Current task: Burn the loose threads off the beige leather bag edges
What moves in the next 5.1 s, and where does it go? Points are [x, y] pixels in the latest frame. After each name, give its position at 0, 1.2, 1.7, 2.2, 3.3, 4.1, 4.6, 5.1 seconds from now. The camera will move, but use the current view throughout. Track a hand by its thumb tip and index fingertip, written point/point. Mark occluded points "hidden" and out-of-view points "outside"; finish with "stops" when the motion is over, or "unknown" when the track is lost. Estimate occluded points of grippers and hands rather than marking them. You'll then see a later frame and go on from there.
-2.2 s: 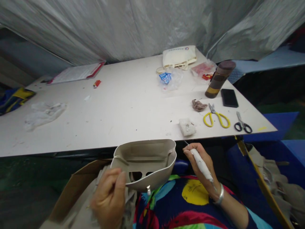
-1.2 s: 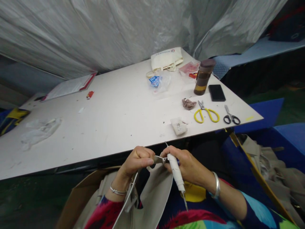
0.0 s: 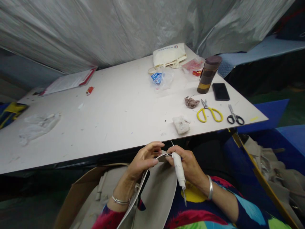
beige leather bag: [155, 193] [168, 164] [169, 161] [169, 159] [169, 161] stops
white wrapped tool with metal tips: [179, 169] [181, 162] [195, 127] [191, 127] [199, 138] [198, 138] stops
left hand: [158, 163]/[162, 150] [169, 158]/[169, 158] unknown
right hand: [166, 158]/[167, 159] [169, 157]/[165, 152] [191, 122]/[189, 115] [187, 121]/[183, 117] [199, 129]/[191, 129] [202, 128]/[193, 129] stops

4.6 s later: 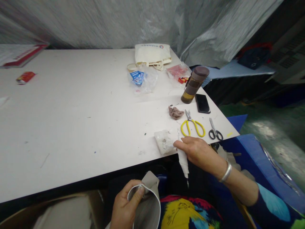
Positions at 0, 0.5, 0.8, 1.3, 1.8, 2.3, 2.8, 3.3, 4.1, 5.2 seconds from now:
beige leather bag: [148, 204] [148, 204] [148, 202] [147, 201] [147, 201] [161, 210] [161, 212] [157, 224] outside [154, 223]
white wrapped tool with metal tips: [183, 161] [183, 161] [187, 157] [178, 147] [184, 147] [198, 149] [192, 148] [190, 146] [190, 173] [198, 148]
left hand: [145, 186]/[144, 190] [145, 186]/[143, 190] [145, 185]/[144, 190] [144, 185]/[143, 189] [144, 185]/[144, 190] [161, 190]/[162, 197] [162, 187]/[162, 192] [162, 191]/[163, 193] [169, 193]/[170, 196] [154, 187]/[154, 192]
right hand: [189, 147]/[180, 150] [190, 147]/[180, 149] [183, 145]/[176, 144] [174, 139]/[169, 133] [177, 139]/[176, 133] [184, 145]/[179, 142] [178, 146]/[177, 146] [178, 145]/[177, 146] [171, 181]/[173, 186] [181, 144]/[179, 148]

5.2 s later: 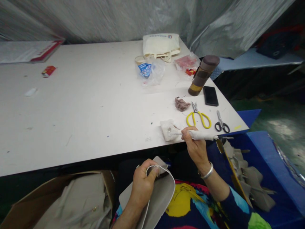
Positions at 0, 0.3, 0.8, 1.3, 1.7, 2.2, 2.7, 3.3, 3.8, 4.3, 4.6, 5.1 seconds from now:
beige leather bag: [157, 194] [154, 194] [153, 195] [155, 196] [158, 198] [157, 201] [158, 212] [155, 222] outside outside outside outside
white wrapped tool with metal tips: [201, 135] [195, 131] [191, 132] [203, 137] [188, 157] [184, 160] [174, 155] [197, 201] [177, 216] [180, 213] [181, 214] [181, 208]
left hand: [159, 167]/[159, 172] [157, 165]/[157, 169] [156, 165]/[156, 160] [159, 167]/[159, 169] [162, 169]/[162, 173] [162, 171]/[163, 173] [163, 179]/[165, 178] [159, 185]/[160, 188] [151, 194]/[152, 194] [156, 193]/[153, 192] [156, 192]/[155, 191] [156, 189]/[155, 186]
right hand: [184, 131]/[183, 135] [181, 129]/[180, 133] [178, 130]/[178, 134] [183, 136]/[181, 141] [170, 160]/[170, 165] [167, 164]/[167, 168] [161, 165]/[164, 169] [173, 186]/[172, 178] [155, 202]/[157, 198] [159, 199]/[162, 194] [161, 199]/[163, 194] [164, 193]/[164, 188]

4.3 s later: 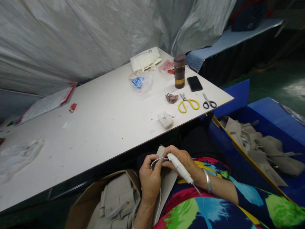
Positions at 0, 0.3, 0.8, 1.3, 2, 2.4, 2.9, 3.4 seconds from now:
right hand: [164, 163]/[164, 158] [164, 161]/[165, 158] [166, 158]/[165, 154] [168, 159]/[165, 156] [168, 159]/[165, 156] [168, 159]/[165, 155] [168, 159]/[166, 155] [166, 157]/[165, 156]

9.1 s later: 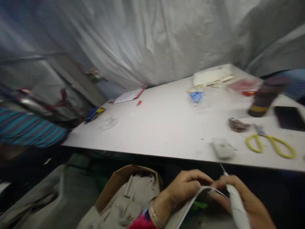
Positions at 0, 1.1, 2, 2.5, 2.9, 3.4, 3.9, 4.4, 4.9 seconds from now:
white wrapped tool with metal tips: [238, 207] [283, 181] [253, 149] [250, 151] [256, 166] [252, 169] [249, 170] [262, 150] [245, 148]
beige leather bag with gold stud: [200, 211] [217, 192] [216, 189] [214, 195] [213, 199] [215, 201] [219, 196] [215, 191] [209, 190]
left hand: [205, 189]/[213, 185] [214, 172]/[210, 177] [218, 171]/[213, 176] [219, 175]/[214, 178] [222, 180]/[220, 182] [225, 183]/[222, 185] [225, 181]/[222, 186] [214, 169]/[210, 174] [210, 167]/[206, 170]
right hand: [210, 193]/[214, 191] [256, 160]/[246, 158] [237, 145]/[237, 147] [234, 147]/[234, 148] [233, 163]/[232, 168] [230, 167]/[231, 173] [228, 168]/[230, 175] [242, 143]/[242, 148] [232, 144]/[233, 147]

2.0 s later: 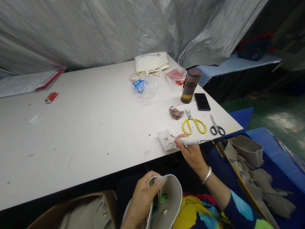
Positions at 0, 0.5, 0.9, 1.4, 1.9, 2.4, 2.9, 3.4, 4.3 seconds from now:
white wrapped tool with metal tips: [187, 141] [186, 143] [191, 160] [189, 165] [187, 166] [193, 141] [182, 141] [183, 159] hidden
beige leather bag with gold stud: [164, 202] [163, 212] [163, 218] [165, 220] [167, 211] [163, 207] [157, 210] [157, 219] hidden
left hand: [164, 179]/[161, 184] [166, 182]/[162, 186] [169, 185]/[167, 188] [171, 188]/[169, 190] [171, 187]/[169, 192] [160, 179]/[158, 183] [156, 179]/[154, 180] [157, 181]/[155, 181] unknown
right hand: [177, 140]/[177, 142] [175, 143]/[175, 143] [175, 165]/[175, 168] [173, 171]/[175, 175] [172, 174]/[174, 178] [180, 138]/[180, 142] [173, 141]/[174, 142] [168, 163]/[169, 167] unknown

